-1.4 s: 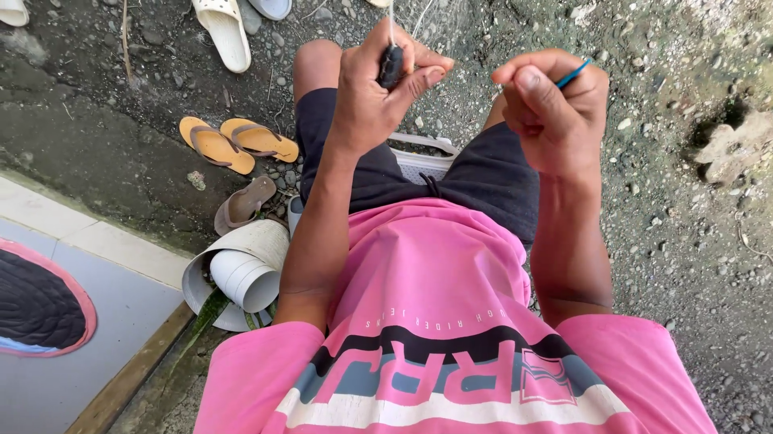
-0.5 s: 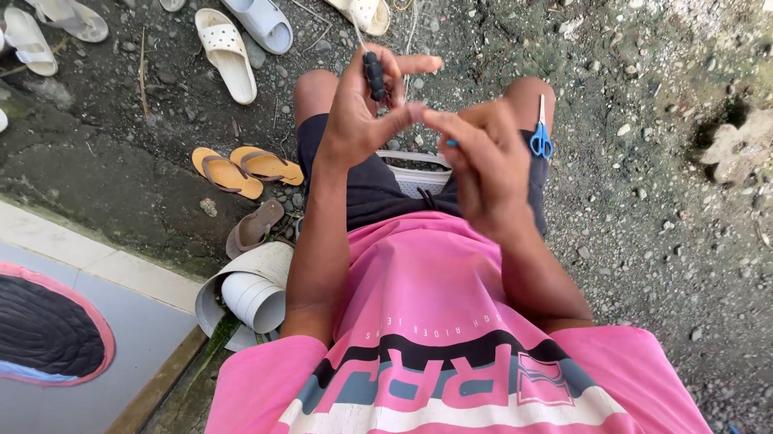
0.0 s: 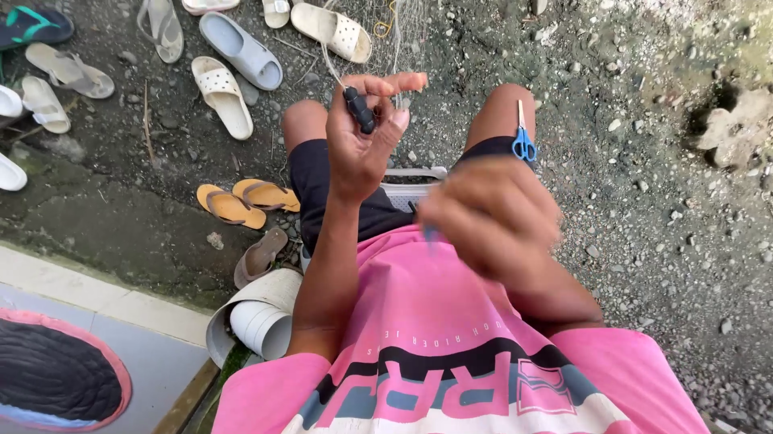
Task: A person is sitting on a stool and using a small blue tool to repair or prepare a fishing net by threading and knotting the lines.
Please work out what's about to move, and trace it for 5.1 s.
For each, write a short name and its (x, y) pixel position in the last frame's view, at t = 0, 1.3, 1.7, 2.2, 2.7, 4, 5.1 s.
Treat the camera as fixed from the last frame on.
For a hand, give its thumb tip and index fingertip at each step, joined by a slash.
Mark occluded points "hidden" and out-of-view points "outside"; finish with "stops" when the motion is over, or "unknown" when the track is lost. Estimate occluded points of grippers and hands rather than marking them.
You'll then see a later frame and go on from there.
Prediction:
blue netting needle: (430, 235) (329, 138) (340, 138) (341, 134) (331, 130) (299, 112) (323, 107)
blue-handled scissors: (523, 136) (438, 107) (403, 89) (395, 82) (441, 87) (523, 120) (541, 137)
white fishing net with weighted line: (358, 102) (337, 104) (350, 107) (351, 104) (342, 101) (338, 46) outside
left hand: (402, 110)/(389, 97) (364, 106)/(365, 105) (375, 111)/(374, 103) (374, 108)/(374, 100) (371, 101)/(372, 96) (346, 96)/(337, 90) (374, 87)/(363, 79)
right hand: (438, 226)/(425, 201) (414, 105)/(419, 105) (404, 90)/(429, 109) (400, 81)/(424, 98) (409, 92)/(425, 93) (527, 123)/(525, 106) (535, 145)/(544, 128)

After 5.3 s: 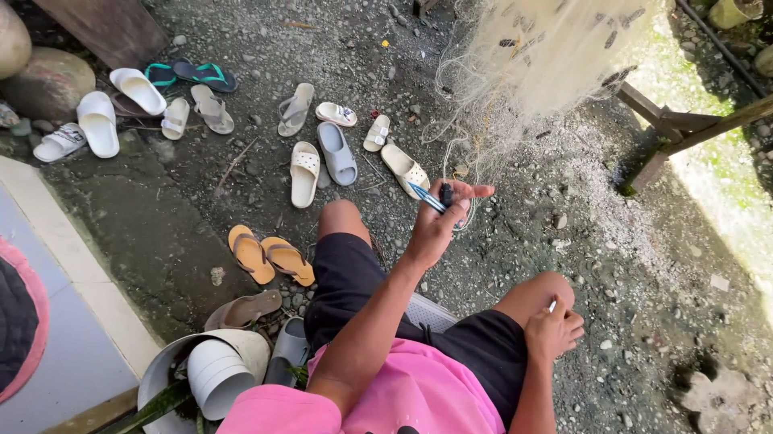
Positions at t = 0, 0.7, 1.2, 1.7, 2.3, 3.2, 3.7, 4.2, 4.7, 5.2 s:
blue netting needle: (430, 200) (421, 178) hidden hidden (548, 289) (618, 324) (613, 322) (602, 323) (604, 325) (582, 320)
blue-handled scissors: (551, 310) (545, 330) stops
white fishing net with weighted line: (531, 72) (521, 92) (562, 89) (424, 203) (456, 241) (493, 262) (490, 260) (476, 245) (467, 240) (459, 222)
left hand: (469, 202)/(469, 197) (423, 212)/(427, 198) (409, 143)/(410, 133) (309, 148)/(307, 150) (339, 178)/(341, 179) (376, 197)/(374, 194) (362, 193)/(363, 190) (326, 167)/(325, 167) (313, 156)/(310, 158) (290, 129)/(283, 131)
right hand: (549, 314)/(559, 297) (431, 193)/(440, 181) (509, 185)/(475, 187) (532, 219)/(529, 215) (594, 278)/(570, 280) (661, 316)/(650, 318) (652, 304)/(636, 322) (635, 304)/(628, 301) (632, 309)/(627, 316) (597, 298)/(595, 310)

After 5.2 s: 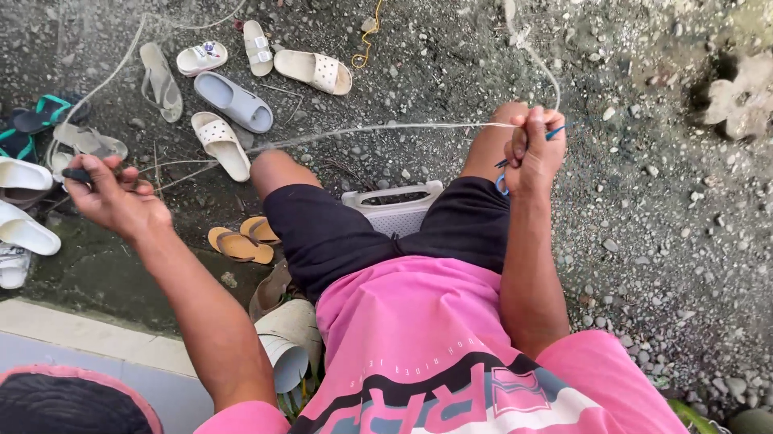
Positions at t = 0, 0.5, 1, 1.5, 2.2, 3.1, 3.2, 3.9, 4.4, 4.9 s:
blue netting needle: (531, 145) (399, 154) (339, 50) (454, 97) (461, 116) (480, 142) (488, 141) (543, 133) (486, 147) (454, 149)
white fishing net with weighted line: (338, 131) (350, 56) outside (294, 134) (314, 144) (344, 149) (354, 147) (399, 141) (359, 148) (391, 127)
left hand: (87, 159)/(87, 164) (308, 152)/(357, 137) (147, 250)/(148, 226) (109, 210)/(113, 212) (170, 193)/(171, 193) (222, 188)/(223, 189) (231, 186)/(232, 187) (273, 175)/(270, 178) (218, 183)/(216, 187) (235, 155)/(233, 155)
right hand: (537, 110)/(541, 124) (364, 147)/(385, 153) outside/(299, 8) (433, 66)/(438, 64) (432, 97)/(442, 98) (487, 109)/(479, 103) (503, 106)/(495, 98) (569, 97)/(563, 89) (491, 113)/(487, 110) (433, 128)/(444, 123)

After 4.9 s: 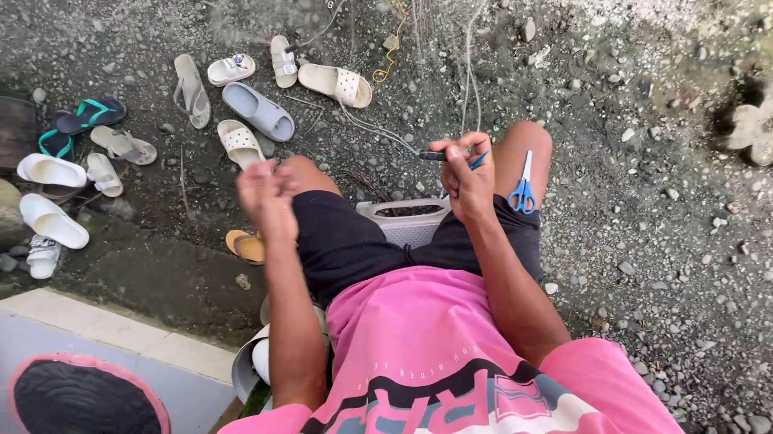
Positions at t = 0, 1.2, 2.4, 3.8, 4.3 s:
blue netting needle: (471, 168) (525, 173) (439, 172) (539, 155) (484, 155)
white fishing net with weighted line: (411, 145) (388, 163) (391, 69) (379, 140) (330, 15)
left hand: (260, 165)/(258, 165) (222, 171)/(231, 160) (382, 139)/(397, 128) (175, 162)/(176, 148) (241, 143)/(227, 138)
right hand: (452, 147)/(462, 143) (524, 147)/(523, 142) (418, 154)/(421, 150) (556, 122)/(555, 117) (463, 131)/(467, 132)

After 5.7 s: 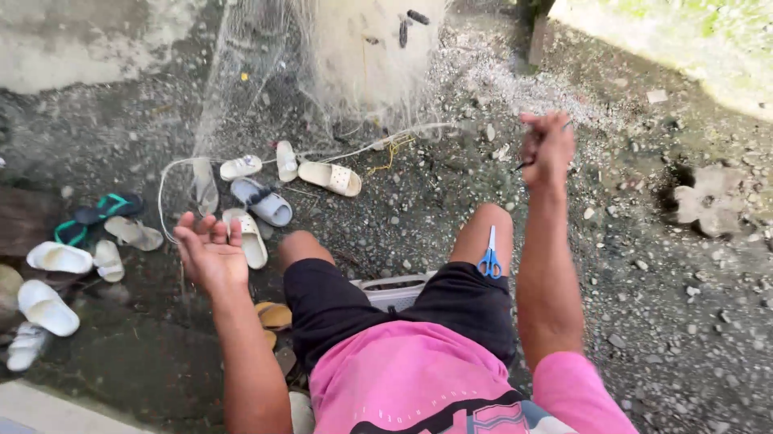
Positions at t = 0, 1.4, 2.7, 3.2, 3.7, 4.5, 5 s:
blue netting needle: (537, 154) (490, 211) hidden hidden hidden (333, 106) (456, 169)
white fishing net with weighted line: (338, 66) (336, 187) (303, 34) outside outside (285, 8) (314, 111)
left hand: (177, 229)/(187, 217) (101, 214)/(112, 204) (125, 170)/(97, 148) outside (25, 131)/outside (62, 160)/(10, 125) (193, 211)/(178, 201)
right hand: (544, 112)/(528, 114) (481, 191)/(484, 195) (252, 182)/(250, 166) outside (507, 34)/(514, 4) (344, 55)/(337, 88) (445, 148)/(442, 142)

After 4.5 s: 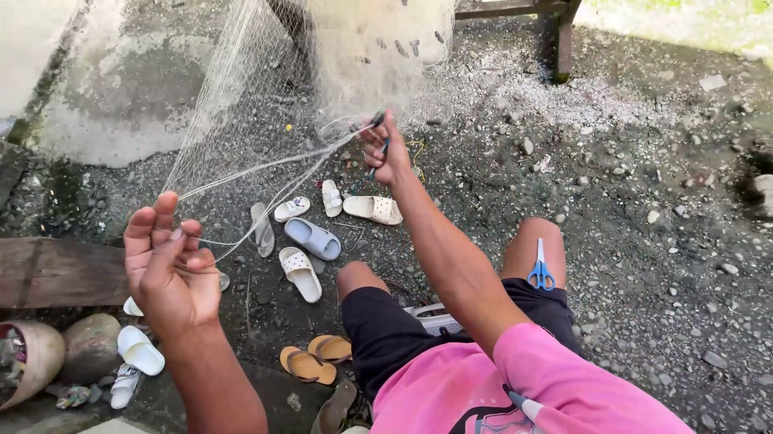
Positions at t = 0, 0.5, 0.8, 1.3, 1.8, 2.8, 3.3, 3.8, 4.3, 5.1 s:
blue netting needle: (382, 154) (504, 197) (547, 227) (527, 233) (441, 253) (573, 231) (576, 243) (582, 239) (587, 242) (546, 240)
white fishing net with weighted line: (338, 84) (364, 161) (408, 240) (407, 242) (385, 171) (386, 159) (420, 259) (418, 249) (428, 251) (384, 186)
left hand: (181, 235)/(148, 214) (266, 260)/(254, 253) (302, 261)/(292, 258) (287, 272)/(274, 267) (339, 260)/(350, 248) (254, 267)/(262, 259) (276, 283)/(283, 273) (273, 274)/(280, 264) (277, 275)/(283, 265) (239, 255)/(242, 250)
right hand: (388, 110)/(384, 138) (490, 178)/(487, 173) (530, 215)/(528, 205) (508, 224)/(510, 216) (411, 253)/(420, 247) (570, 204)/(565, 197) (583, 208)/(579, 205) (597, 207)/(594, 207) (590, 209)/(593, 217) (525, 215)/(534, 224)

